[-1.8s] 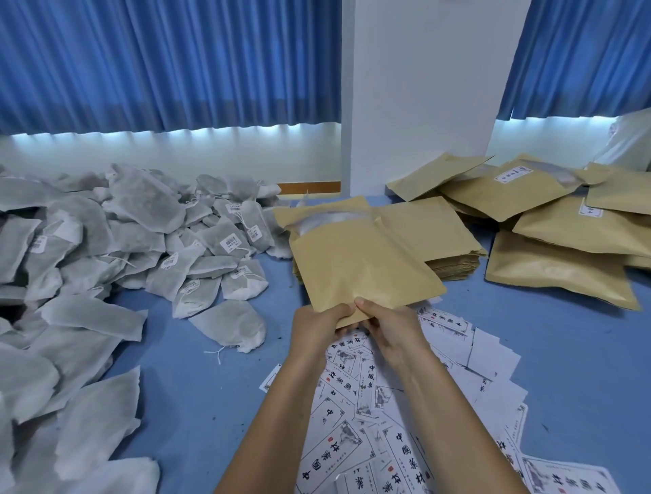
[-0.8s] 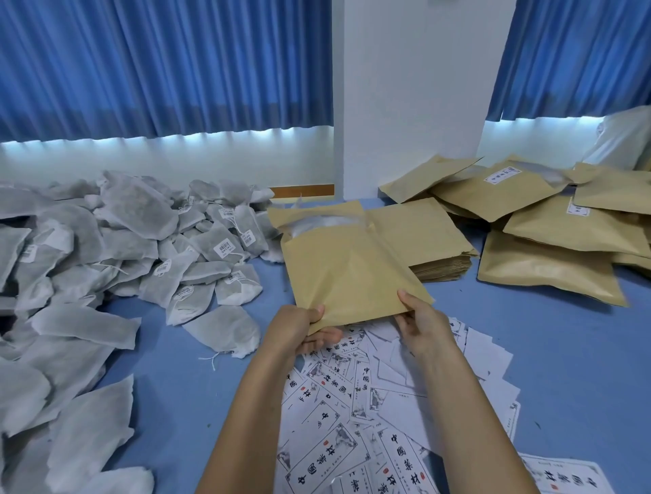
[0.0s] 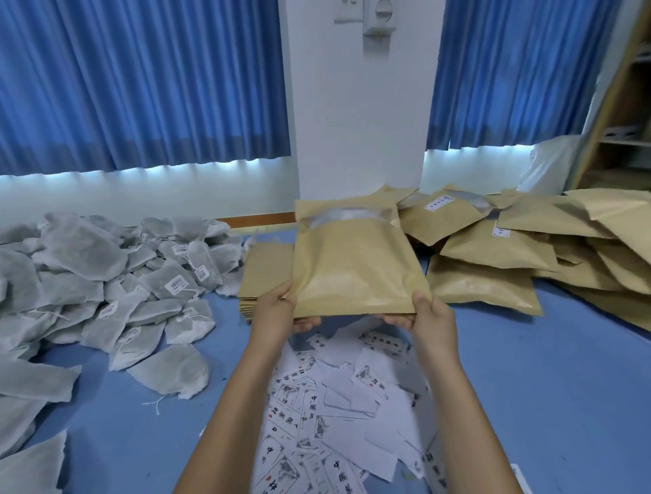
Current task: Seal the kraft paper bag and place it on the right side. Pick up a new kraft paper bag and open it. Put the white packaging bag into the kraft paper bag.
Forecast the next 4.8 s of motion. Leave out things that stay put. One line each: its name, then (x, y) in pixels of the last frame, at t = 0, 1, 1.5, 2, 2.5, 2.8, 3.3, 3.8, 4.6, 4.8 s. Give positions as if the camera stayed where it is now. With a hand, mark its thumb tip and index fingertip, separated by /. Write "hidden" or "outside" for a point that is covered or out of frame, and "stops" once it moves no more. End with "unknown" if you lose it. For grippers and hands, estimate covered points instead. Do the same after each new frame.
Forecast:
kraft paper bag with clear window: (353, 260) (387, 194) stops
kraft paper bag with small white sticker: (273, 269) (324, 272) (310, 276) (304, 284) (266, 277) (317, 263) (309, 270) (317, 271) (304, 270) (295, 268)
bunch of white labeled sachets: (158, 331) (158, 331) (158, 331) (158, 331) (158, 331) (154, 330) (158, 337) (189, 298) (308, 311) (301, 297)
left hand: (291, 299)/(294, 281) (280, 309)/(297, 302) (314, 330)/(316, 319) (306, 320)/(311, 320) (233, 286)/(234, 291) (199, 304)/(180, 287) (213, 340)/(187, 316) (210, 308)/(198, 281) (308, 328)/(314, 296) (300, 299)/(288, 287)
right hand: (419, 292)/(403, 289) (360, 300)/(360, 295) (315, 327)/(308, 324) (313, 331)/(306, 325) (308, 342)/(292, 341) (332, 304)/(323, 295) (323, 307)/(319, 305) (323, 312)/(313, 308) (298, 308)/(296, 301) (295, 326)/(286, 317)

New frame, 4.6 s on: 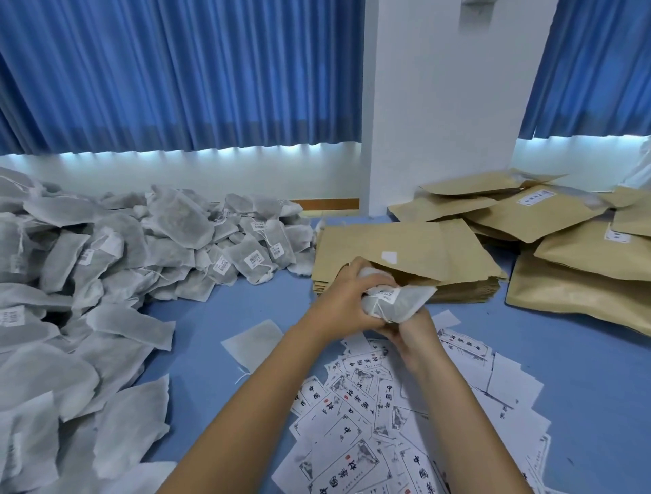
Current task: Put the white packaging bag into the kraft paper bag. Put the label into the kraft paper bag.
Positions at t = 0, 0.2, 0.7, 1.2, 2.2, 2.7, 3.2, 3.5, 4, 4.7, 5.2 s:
kraft paper bag with small white sticker: (387, 257) (377, 254) (385, 252) (362, 251) (362, 263) (364, 250) (392, 260) (395, 260) (381, 256) (385, 270) (375, 269)
bunch of white labeled sachets: (391, 299) (379, 284) (389, 294) (377, 276) (366, 274) hidden hidden hidden hidden hidden hidden
white drawstring sachet: (253, 345) (253, 345) (253, 345) (253, 345) (366, 319) (380, 284) (389, 260) (394, 261) hidden hidden hidden
white printed paper label: hidden hidden hidden hidden hidden hidden (357, 343) (364, 325) hidden hidden hidden
left hand: (389, 317)/(396, 285) (377, 287)/(364, 273) (406, 271)/(400, 287) (391, 253)/(373, 259) (370, 327)/(382, 300) (373, 270)/(375, 244) (363, 357)/(355, 346) (366, 325)/(369, 329) (376, 260)/(382, 255) (431, 329)/(416, 355) (355, 304)/(355, 312)
right hand: (377, 295)/(374, 288) (371, 313)/(364, 303) (390, 310)/(379, 296) (382, 302)/(371, 294) (374, 306)/(366, 299) (379, 309)/(369, 287) (399, 300)/(378, 290) (400, 306)/(389, 300) (388, 313)/(386, 308) (419, 290)/(413, 288) (399, 299)/(397, 297)

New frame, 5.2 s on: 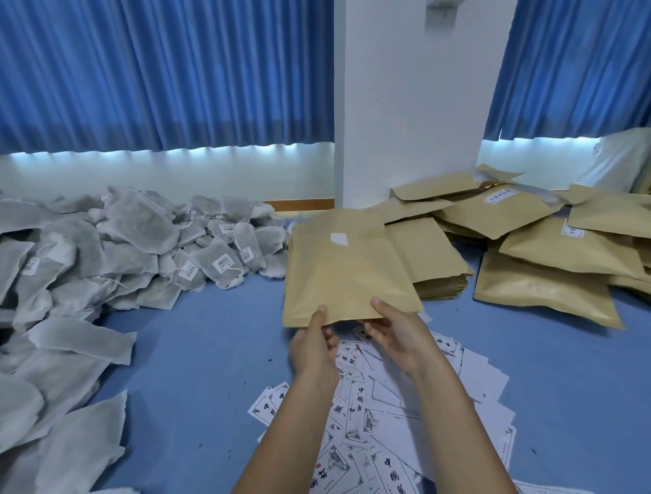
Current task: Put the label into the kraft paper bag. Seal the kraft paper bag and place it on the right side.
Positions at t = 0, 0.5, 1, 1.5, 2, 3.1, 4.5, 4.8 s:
kraft paper bag with small white sticker: (346, 270) (331, 270) (334, 272) (350, 273) (352, 275) (343, 277) (317, 276) (314, 277)
left hand: (327, 307)/(326, 314) (306, 305)/(313, 312) (317, 306)/(321, 310) (324, 315)/(326, 324) (326, 315)/(327, 326) (306, 312)/(304, 326) (311, 305)/(304, 305) (323, 312)/(312, 311)
right hand: (371, 299)/(369, 297) (380, 297)/(382, 304) (358, 302)/(367, 303) (329, 314)/(332, 312) (343, 314)/(351, 310) (358, 312)/(369, 311) (369, 308)/(375, 313) (349, 310)/(358, 309)

